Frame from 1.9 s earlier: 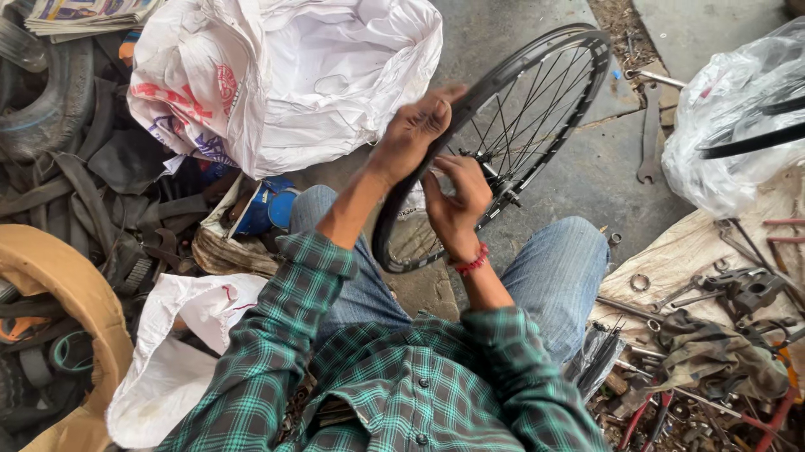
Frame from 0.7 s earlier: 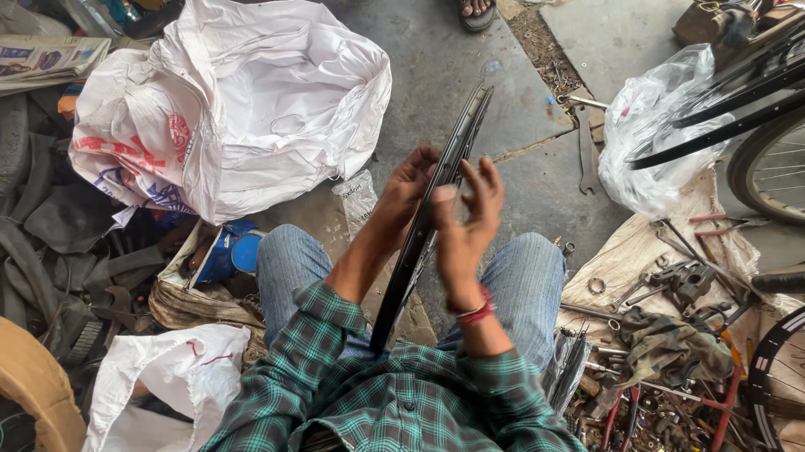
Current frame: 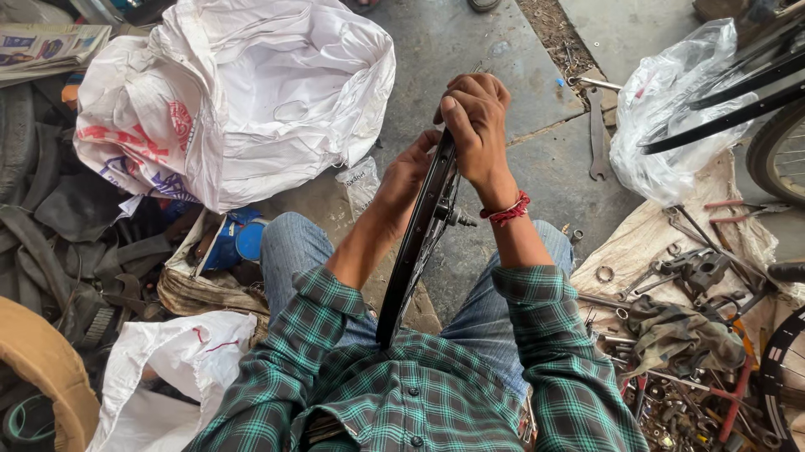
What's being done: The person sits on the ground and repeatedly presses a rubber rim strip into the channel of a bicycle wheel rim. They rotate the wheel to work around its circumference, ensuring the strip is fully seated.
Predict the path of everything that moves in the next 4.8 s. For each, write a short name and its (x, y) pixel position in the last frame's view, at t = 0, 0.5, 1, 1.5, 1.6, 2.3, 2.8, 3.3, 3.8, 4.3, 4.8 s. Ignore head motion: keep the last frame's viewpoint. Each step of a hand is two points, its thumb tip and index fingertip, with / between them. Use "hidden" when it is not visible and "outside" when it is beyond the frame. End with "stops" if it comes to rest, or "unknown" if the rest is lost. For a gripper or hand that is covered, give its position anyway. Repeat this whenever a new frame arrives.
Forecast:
left hand: (448, 157)/(449, 138) (440, 163)/(444, 133) (436, 161)/(434, 132) (437, 159)/(435, 130) (436, 159)/(436, 129) (443, 153)/(443, 126) (449, 153)/(451, 122) (439, 162)/(430, 125) (440, 161)/(432, 126) (443, 159)/(437, 132) (428, 191)/(420, 177)

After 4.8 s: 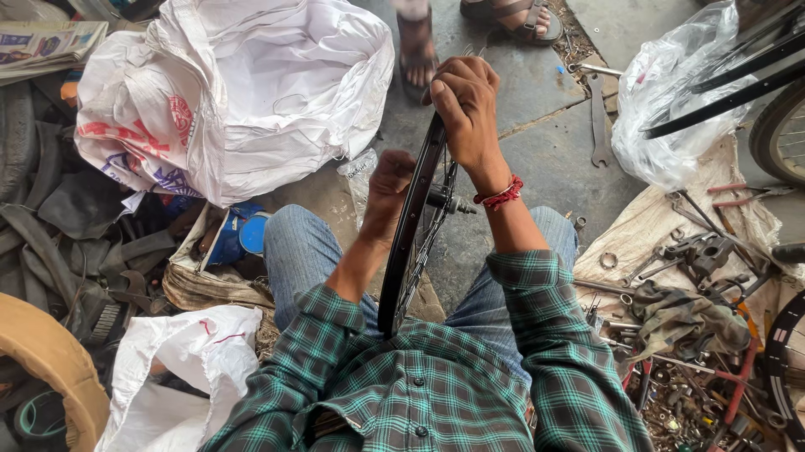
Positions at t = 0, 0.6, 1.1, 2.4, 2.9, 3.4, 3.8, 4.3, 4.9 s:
black spoked bicycle wheel: (431, 193) (433, 194) (438, 195) (427, 173) (423, 164) (422, 165) (423, 164) (427, 165) (434, 183)
left hand: (423, 180)/(413, 167) (427, 183)/(412, 167) (422, 172)/(419, 151) (407, 196)/(403, 115) (396, 170)/(405, 97) (390, 171)/(405, 96) (393, 172)/(405, 97) (399, 180)/(411, 105) (438, 156)/(445, 143)
right hand: (437, 86)/(434, 104) (441, 88)/(434, 104) (456, 80)/(449, 87) (425, 138)/(429, 132) (418, 128)/(414, 115) (417, 120)/(412, 128) (416, 122)/(404, 119) (421, 124)/(424, 121) (427, 185)/(458, 157)

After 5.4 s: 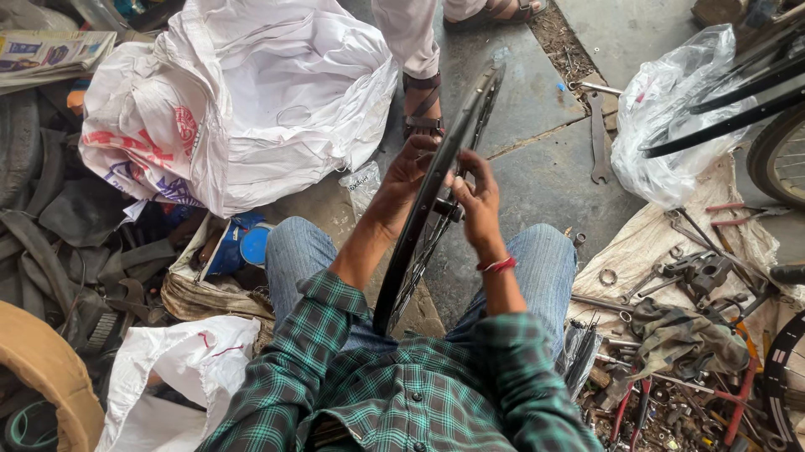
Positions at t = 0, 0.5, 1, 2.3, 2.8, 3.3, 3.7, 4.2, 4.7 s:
left hand: (440, 179)/(436, 150) (420, 207)/(428, 157) (428, 205)/(438, 160) (429, 212)/(433, 198) (421, 208)/(409, 163) (431, 211)/(433, 209) (428, 209)/(435, 164) (435, 214)/(442, 187) (426, 206)/(438, 193)
right hand: (454, 180)/(462, 154) (433, 207)/(425, 212) (437, 208)/(441, 212) (440, 211)/(432, 209) (427, 207)/(420, 208) (439, 210)/(430, 216) (445, 209)/(436, 214) (437, 210)/(427, 210) (433, 209)/(423, 208)

